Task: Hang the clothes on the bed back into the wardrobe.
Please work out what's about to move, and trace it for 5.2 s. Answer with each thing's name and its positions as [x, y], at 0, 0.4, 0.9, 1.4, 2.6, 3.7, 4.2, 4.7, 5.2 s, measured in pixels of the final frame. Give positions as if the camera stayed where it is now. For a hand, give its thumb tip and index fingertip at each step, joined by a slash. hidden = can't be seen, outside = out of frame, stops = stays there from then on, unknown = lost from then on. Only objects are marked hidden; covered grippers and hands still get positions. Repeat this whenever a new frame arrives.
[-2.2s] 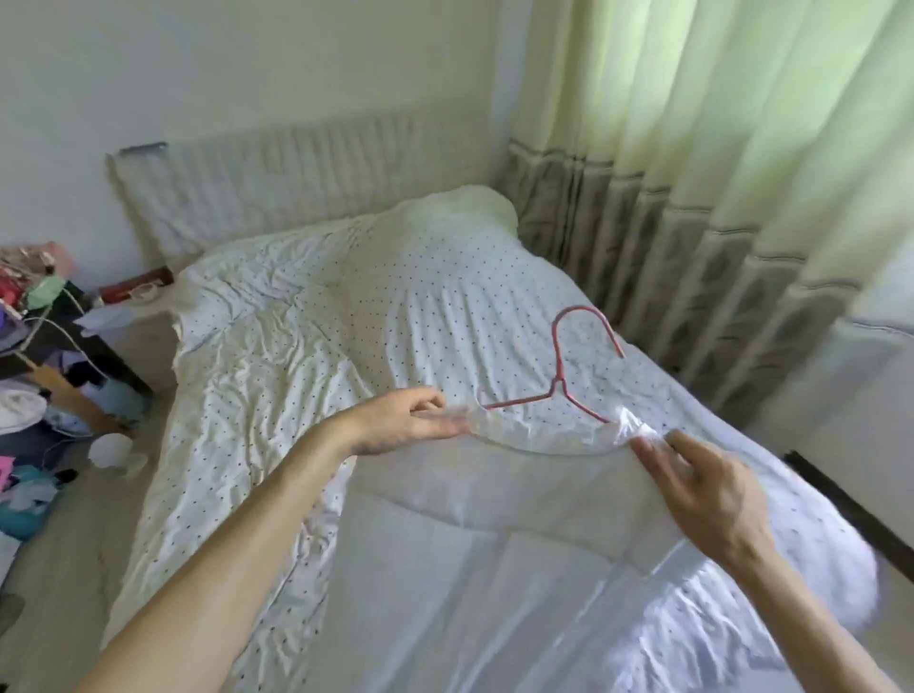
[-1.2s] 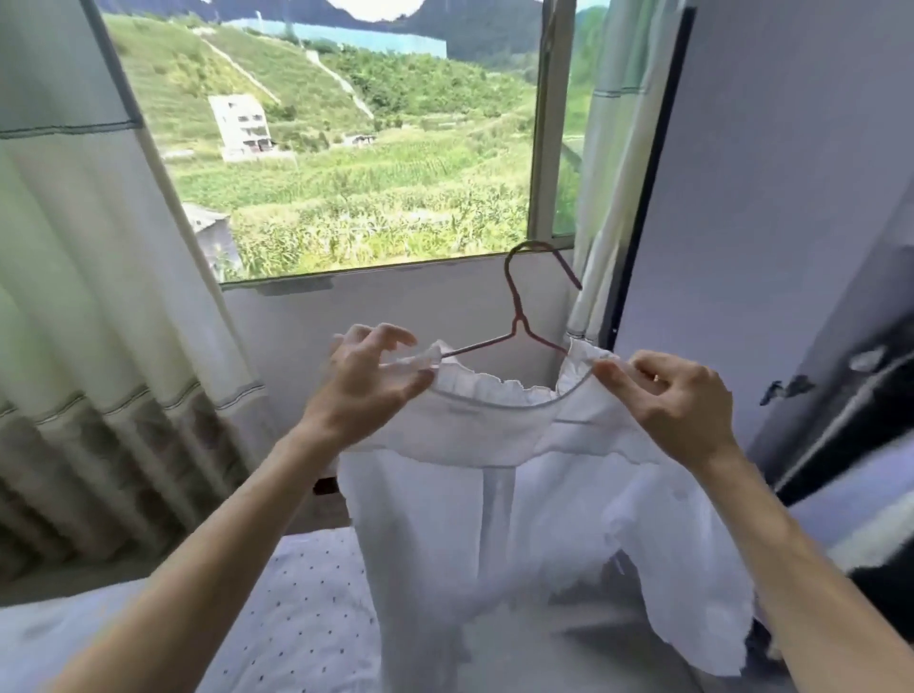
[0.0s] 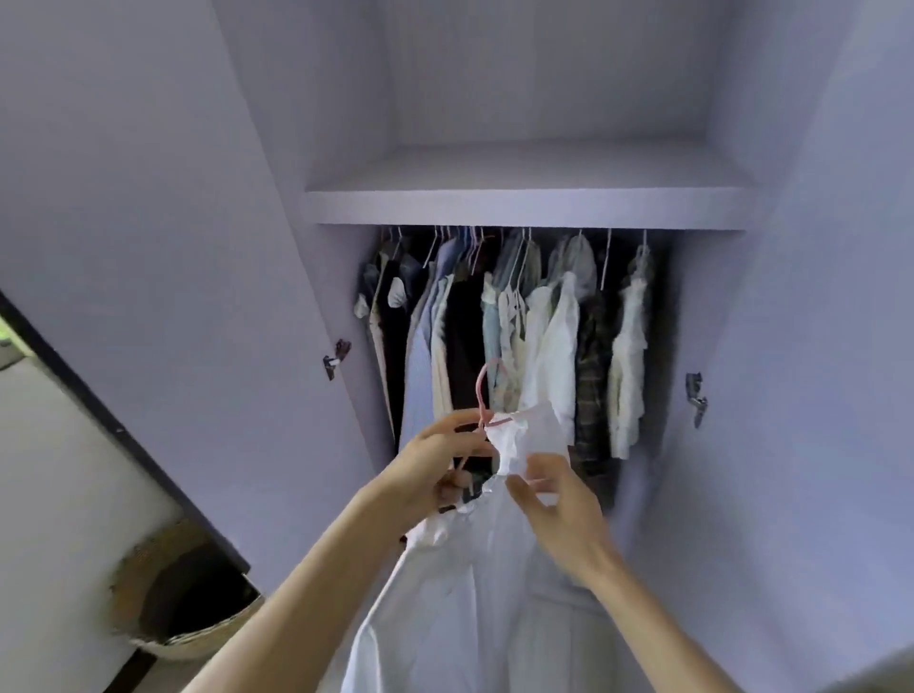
white blouse on a red hanger: [457, 572] [546, 608] [547, 620] [588, 573] [639, 450] [645, 390] [644, 374] stops
left hand: [484, 444]/[494, 419] [549, 466]/[547, 446] [568, 486]/[581, 466] [564, 428]/[584, 399] [585, 343]/[620, 333] [585, 333]/[603, 336] [586, 335]/[605, 336] [588, 337]/[609, 336] [604, 345]/[622, 300]
right hand: [508, 478]/[519, 467] [547, 622]/[560, 622] [562, 628]/[580, 646] [600, 537]/[612, 550] [655, 371]/[660, 381] [656, 329]/[654, 334] [666, 303]/[666, 310] [665, 309]/[671, 315] [658, 321]/[668, 304]

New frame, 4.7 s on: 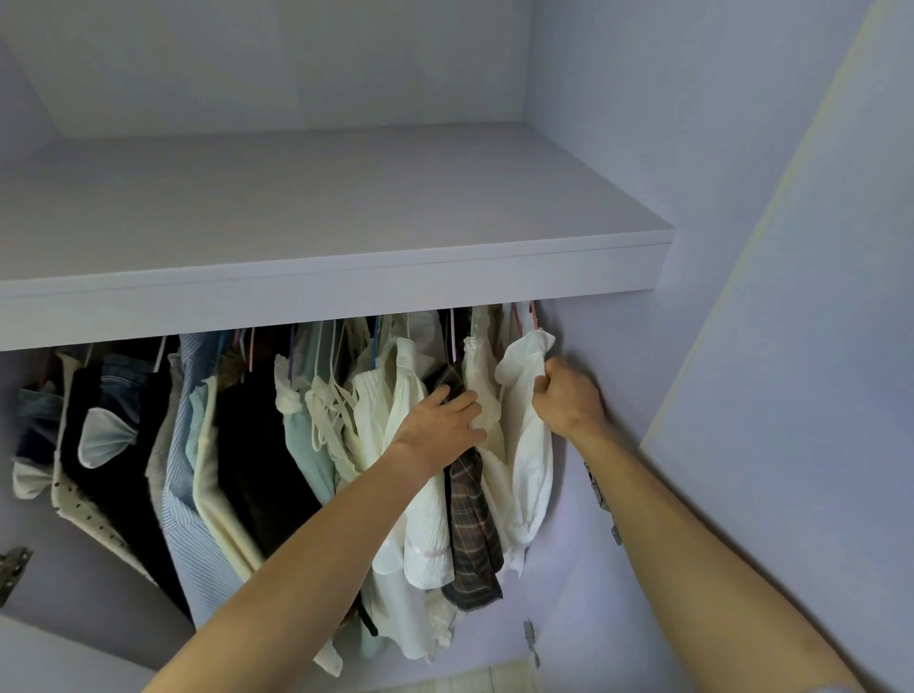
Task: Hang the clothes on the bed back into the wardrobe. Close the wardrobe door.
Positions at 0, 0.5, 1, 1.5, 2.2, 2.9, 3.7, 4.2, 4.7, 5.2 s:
plain wardrobe door without a handle: [814, 386] [814, 386] [814, 386] [814, 386] [814, 386] [814, 386] [488, 438] [473, 290] [489, 181] [482, 165]
left hand: [452, 435]/[479, 424] [476, 441]/[484, 371] [469, 435]/[498, 369] [334, 659]/[330, 591] outside outside unknown
right hand: [541, 375]/[548, 380] [536, 392]/[540, 363] [551, 414]/[557, 374] [493, 613]/[478, 588] outside outside outside outside/[445, 625] [356, 464]/[339, 396] [353, 431]/[333, 365]

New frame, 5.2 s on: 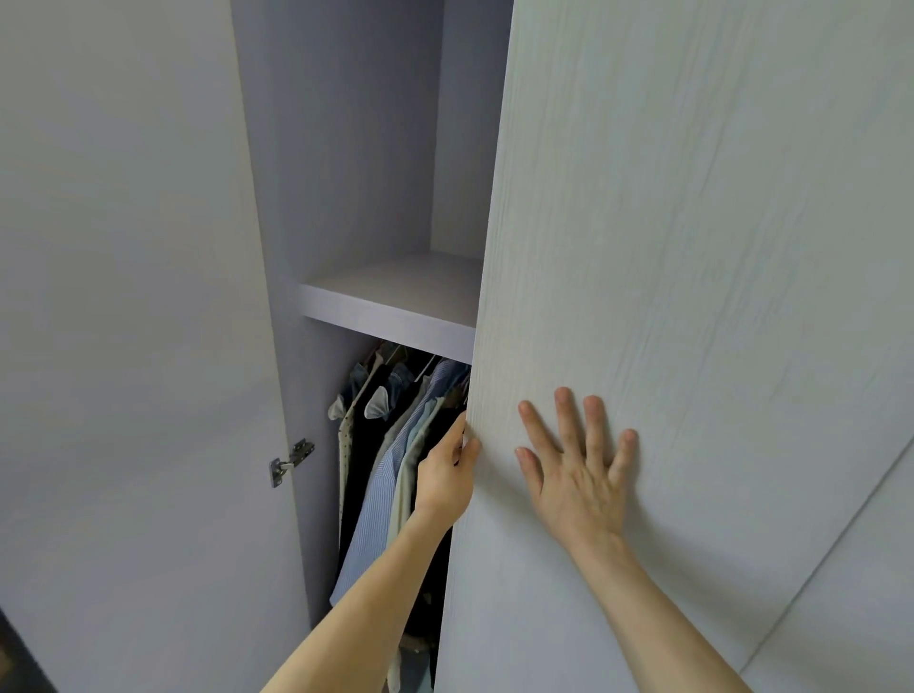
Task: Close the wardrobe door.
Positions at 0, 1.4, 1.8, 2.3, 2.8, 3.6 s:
plain wardrobe door without a handle: [671, 329] hidden hidden [662, 380] stops
wardrobe door with a long black handle: [136, 343] [178, 228] [215, 262] [260, 350] [322, 234] [331, 243]
left hand: [475, 440]/[485, 411] outside outside [121, 441]/[112, 440] [428, 373]/[402, 387] [474, 345]/[453, 356]
right hand: [523, 447]/[532, 401] outside outside [144, 561]/[183, 469] [407, 489]/[436, 445] [464, 455]/[476, 416]

